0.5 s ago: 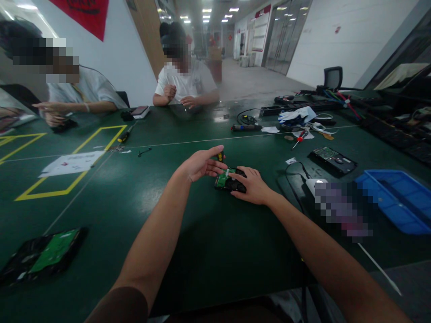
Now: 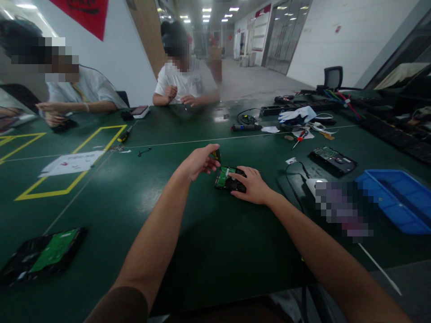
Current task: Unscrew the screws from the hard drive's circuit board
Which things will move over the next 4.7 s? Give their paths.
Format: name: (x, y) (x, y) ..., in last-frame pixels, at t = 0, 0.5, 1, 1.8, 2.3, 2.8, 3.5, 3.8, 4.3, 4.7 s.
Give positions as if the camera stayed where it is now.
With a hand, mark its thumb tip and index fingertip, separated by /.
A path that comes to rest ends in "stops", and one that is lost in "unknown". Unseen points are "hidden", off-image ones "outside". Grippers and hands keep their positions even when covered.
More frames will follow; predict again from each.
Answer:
left hand: (219, 145)/(219, 156) (221, 147)/(228, 158) (221, 146)/(228, 158) (224, 147)/(224, 158) (221, 146)/(225, 158) (222, 145)/(222, 147) (225, 149)/(225, 144) (220, 146)/(224, 140) (228, 147)/(228, 144) (226, 145)/(221, 142)

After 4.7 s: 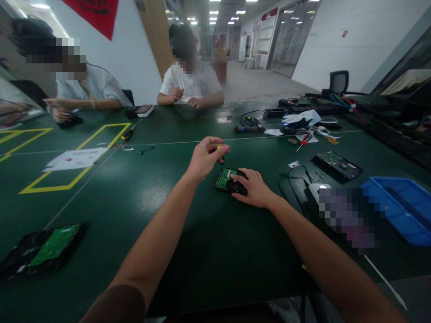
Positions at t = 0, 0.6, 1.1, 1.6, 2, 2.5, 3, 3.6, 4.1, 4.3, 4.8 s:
left hand: (229, 147)/(224, 143) (225, 148)/(227, 145) (225, 146)/(227, 148) (220, 146)/(221, 145) (221, 147)/(227, 150) (229, 148)/(231, 149) (226, 147)/(227, 147) (226, 146)/(230, 149) (229, 149)/(228, 150) (228, 147)/(229, 150) (224, 145)/(228, 144)

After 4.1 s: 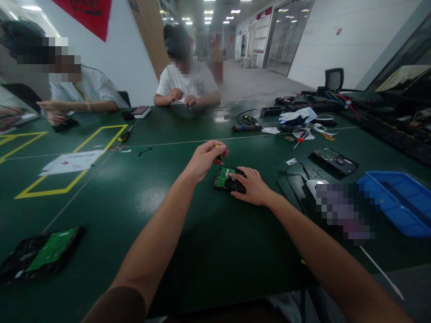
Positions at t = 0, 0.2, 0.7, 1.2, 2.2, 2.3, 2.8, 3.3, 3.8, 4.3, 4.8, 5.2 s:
black and yellow screwdriver: (220, 155) (220, 156) (216, 156) (213, 151) (210, 151) (212, 151) (211, 151) (213, 151) (212, 152) (211, 151) (212, 150) (217, 151)
left hand: (226, 147)/(226, 149) (225, 146)/(227, 149) (221, 143)/(225, 143) (216, 141)/(214, 144) (209, 142)/(209, 143) (210, 142)/(210, 143) (209, 139)/(213, 142) (214, 140)/(214, 145) (212, 142)/(216, 145) (211, 142)/(212, 144) (211, 140)/(213, 144) (217, 140)/(219, 145)

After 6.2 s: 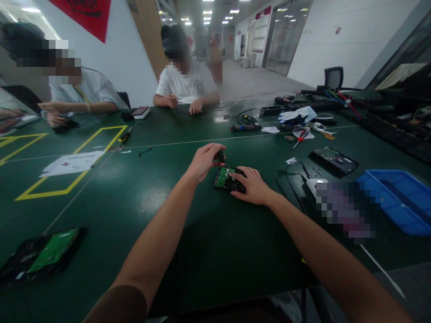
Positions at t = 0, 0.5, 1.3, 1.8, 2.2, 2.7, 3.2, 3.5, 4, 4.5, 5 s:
black and yellow screwdriver: (220, 156) (212, 150) (213, 151) (213, 151) (214, 151) (214, 151) (214, 151) (217, 152) stops
left hand: (221, 145)/(225, 149) (213, 138)/(216, 143) (213, 140)/(218, 143) (214, 139)/(218, 143) (215, 139)/(218, 142) (214, 139)/(218, 143) (215, 140)/(219, 144) stops

